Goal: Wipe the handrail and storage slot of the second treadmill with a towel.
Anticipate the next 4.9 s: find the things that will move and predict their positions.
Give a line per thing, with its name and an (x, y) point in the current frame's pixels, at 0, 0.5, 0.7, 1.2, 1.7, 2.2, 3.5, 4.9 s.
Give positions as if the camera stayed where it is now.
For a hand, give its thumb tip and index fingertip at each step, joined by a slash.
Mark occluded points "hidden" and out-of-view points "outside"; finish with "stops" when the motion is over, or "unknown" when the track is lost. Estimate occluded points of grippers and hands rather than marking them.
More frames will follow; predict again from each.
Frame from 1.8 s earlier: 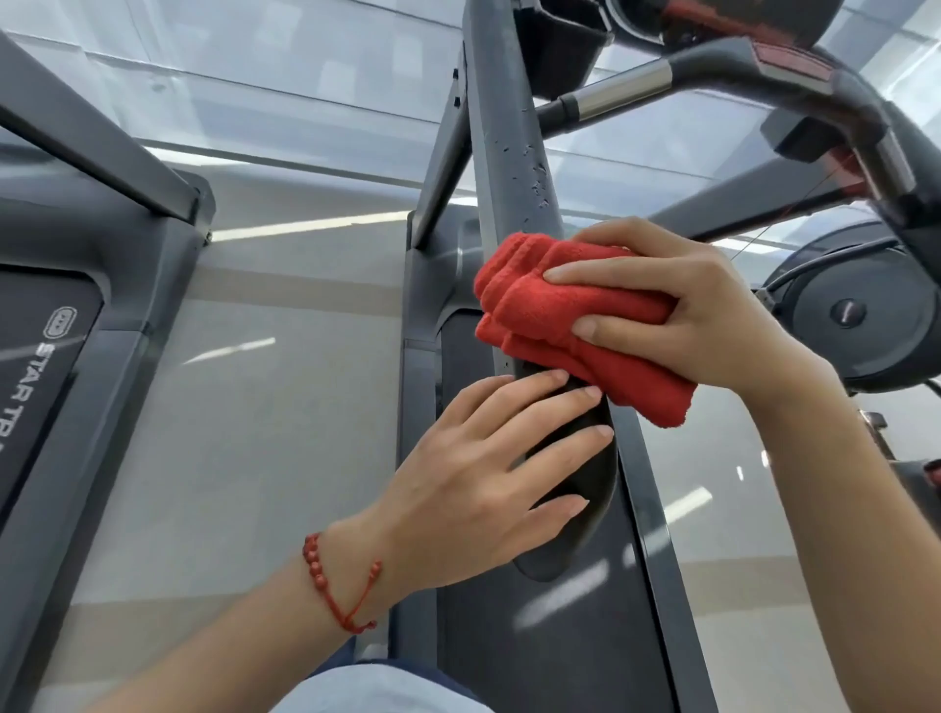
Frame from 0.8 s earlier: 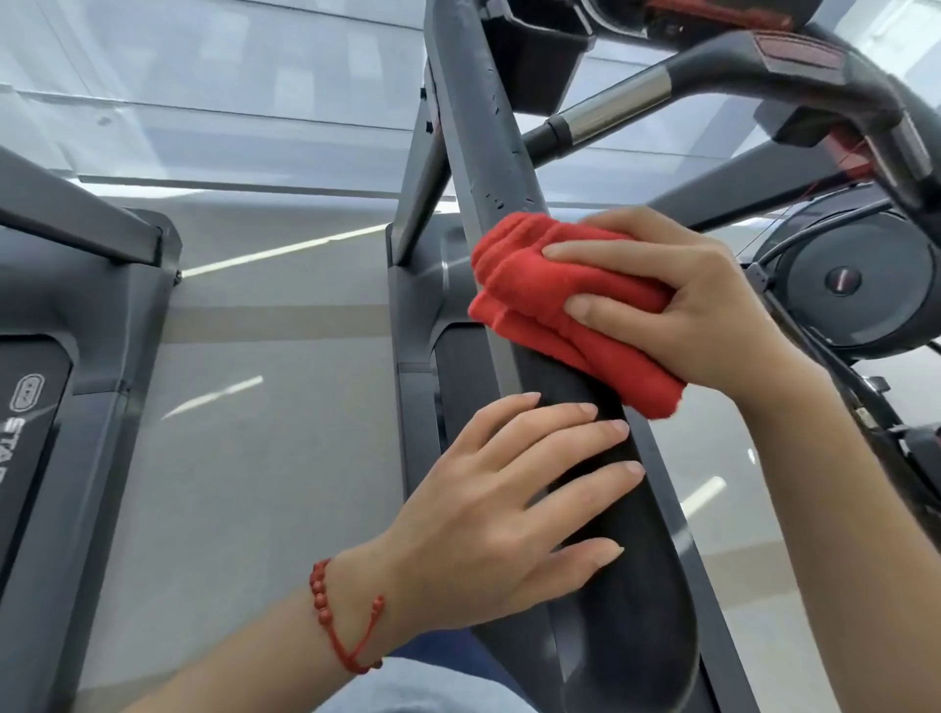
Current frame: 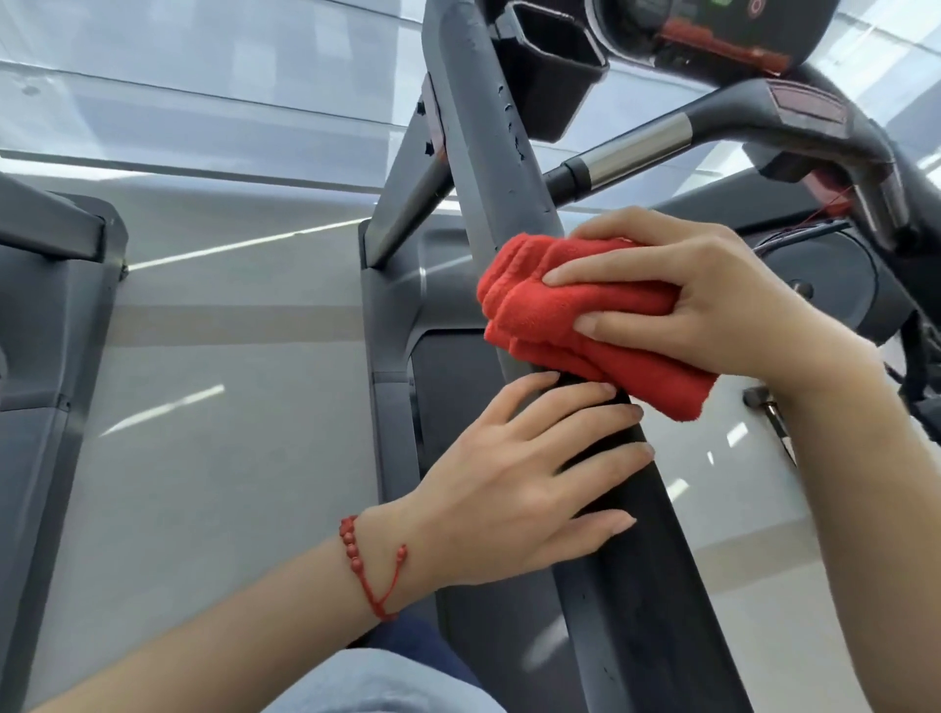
red folded towel: (594, 320) (553, 256) (545, 228) (550, 191) (548, 148) (530, 119) (483, 29) (526, 24)
left hand: (626, 480)/(626, 431) (602, 448)/(611, 402) (586, 413)/(598, 367) (559, 334)/(573, 299) (544, 253)/(557, 233) (527, 224)/(543, 207) (469, 127)/(485, 116) (483, 48)/(490, 42)
right hand: (574, 310)/(544, 267) (535, 245)/(513, 205) (534, 215)/(519, 172) (543, 164)/(544, 125) (539, 126)/(535, 94) (521, 97)/(517, 62) (465, 14)/(459, 1) outside

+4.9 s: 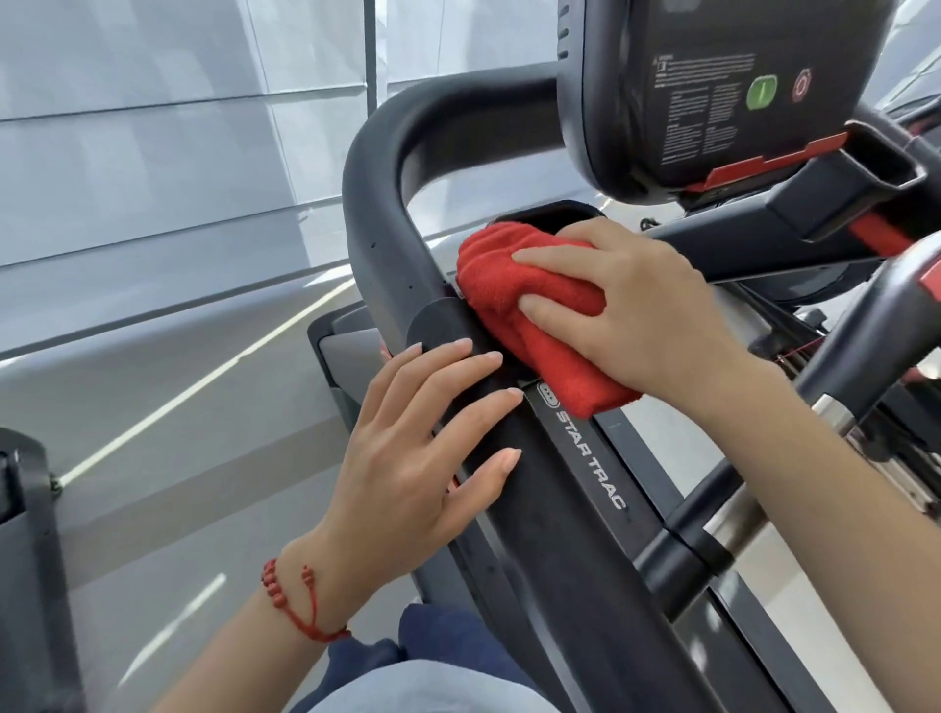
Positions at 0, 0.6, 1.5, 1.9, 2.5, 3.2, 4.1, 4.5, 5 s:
red folded towel: (547, 315) (588, 342) (640, 270) (653, 303) (583, 438) outside outside outside outside
left hand: (509, 421)/(508, 384) (521, 381)/(515, 358) (511, 375)/(516, 357) (510, 380)/(514, 359) (363, 494)/(364, 414) outside/(66, 655) outside outside outside
right hand: (520, 293)/(509, 247) (582, 326)/(573, 277) (621, 233)/(615, 194) (632, 274)/(627, 229) (559, 412)/(570, 329) outside/(237, 634) outside outside outside

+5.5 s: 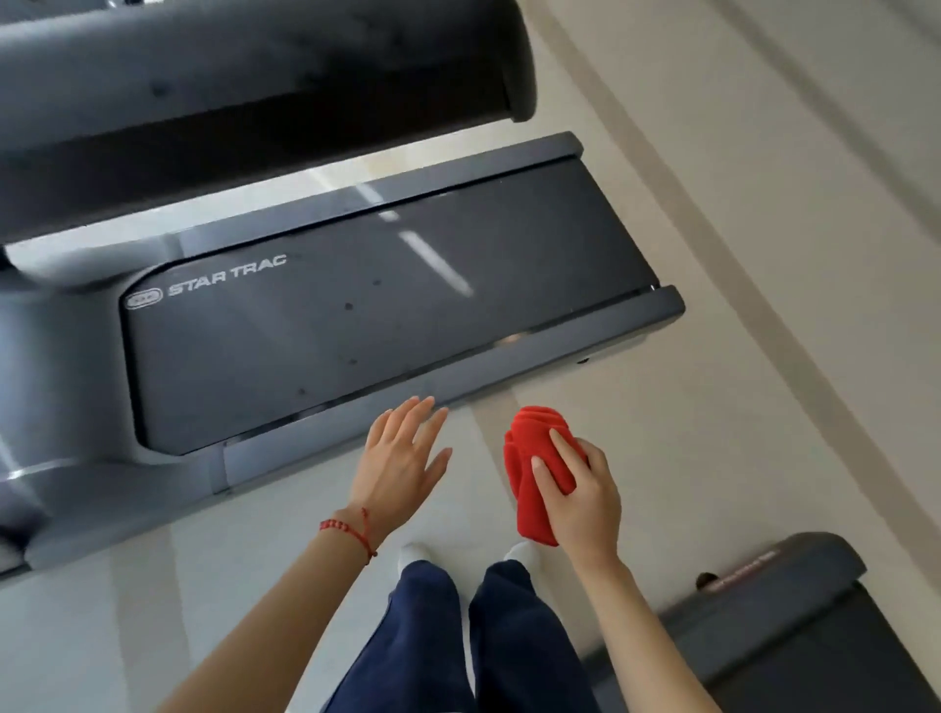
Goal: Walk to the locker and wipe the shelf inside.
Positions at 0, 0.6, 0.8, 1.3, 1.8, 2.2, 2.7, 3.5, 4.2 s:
red folded towel: (540, 472) (768, 529) (812, 533) (893, 460) outside outside outside outside outside
left hand: (447, 447)/(436, 424) (712, 454)/(668, 440) (773, 451)/(726, 438) (872, 371)/(819, 369) outside/(907, 335) outside outside outside outside
right hand: (539, 458)/(550, 430) (771, 516)/(792, 496) (819, 520)/(843, 504) (906, 448)/(932, 449) outside outside outside outside outside

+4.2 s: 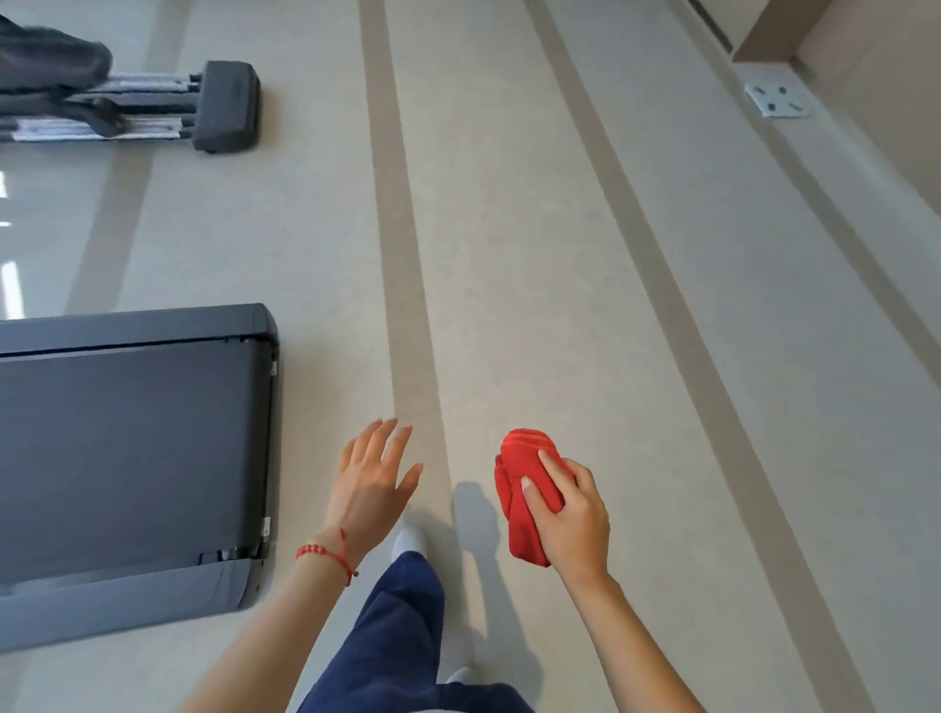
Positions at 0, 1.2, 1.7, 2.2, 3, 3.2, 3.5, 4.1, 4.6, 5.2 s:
red folded towel: (529, 494) (488, 155) (440, 57) outside outside outside outside outside outside outside
left hand: (418, 461)/(402, 444) (419, 134)/(404, 158) (370, 32)/(359, 58) outside outside outside outside outside outside outside
right hand: (526, 481)/(540, 451) (484, 144)/(490, 136) (437, 50)/(445, 40) outside outside outside outside outside outside outside

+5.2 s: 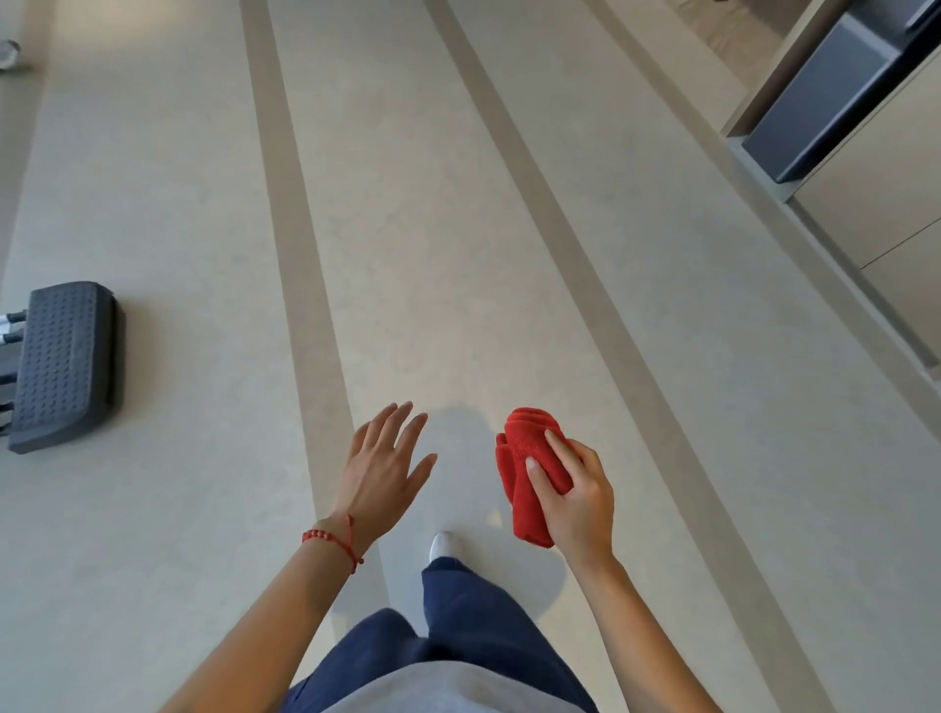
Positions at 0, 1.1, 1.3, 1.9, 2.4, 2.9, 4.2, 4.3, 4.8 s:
red folded towel: (531, 475) (640, 336) (693, 330) (847, 283) outside outside outside outside outside
left hand: (435, 439)/(416, 429) (603, 259)/(585, 269) (662, 259)/(638, 270) (818, 209)/(786, 223) (933, 157)/(897, 173) outside outside outside outside
right hand: (531, 459)/(546, 429) (649, 327)/(676, 326) (705, 321)/(730, 324) (860, 275)/(883, 279) outside outside outside outside outside

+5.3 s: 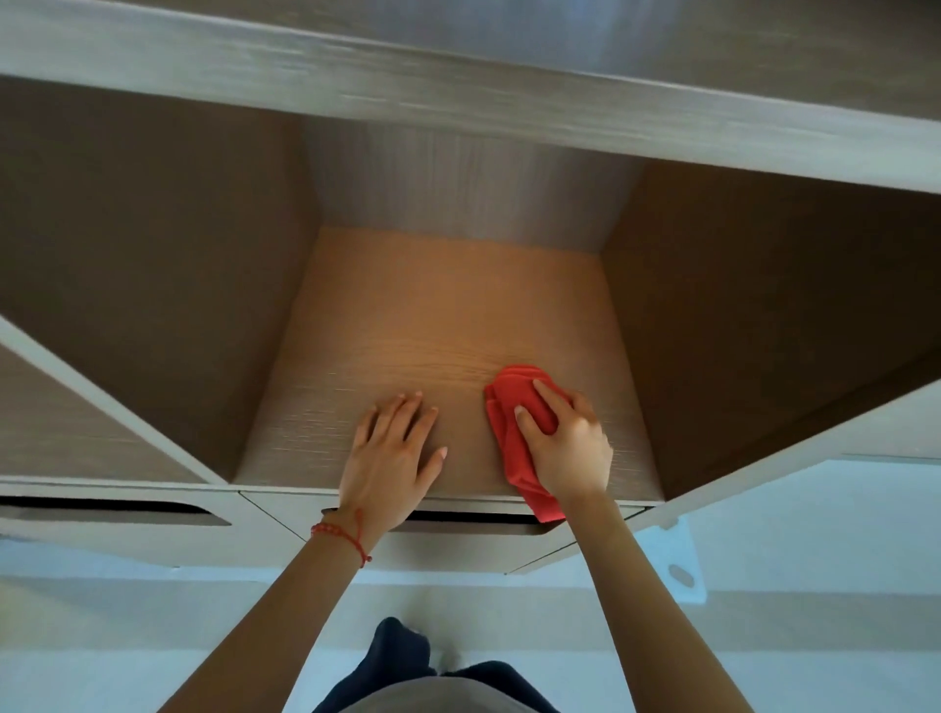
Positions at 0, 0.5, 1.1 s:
red folded towel: (525, 437) (518, 401) (525, 406)
right hand: (520, 407)/(536, 378) (516, 373)/(533, 347) (523, 409)/(550, 377)

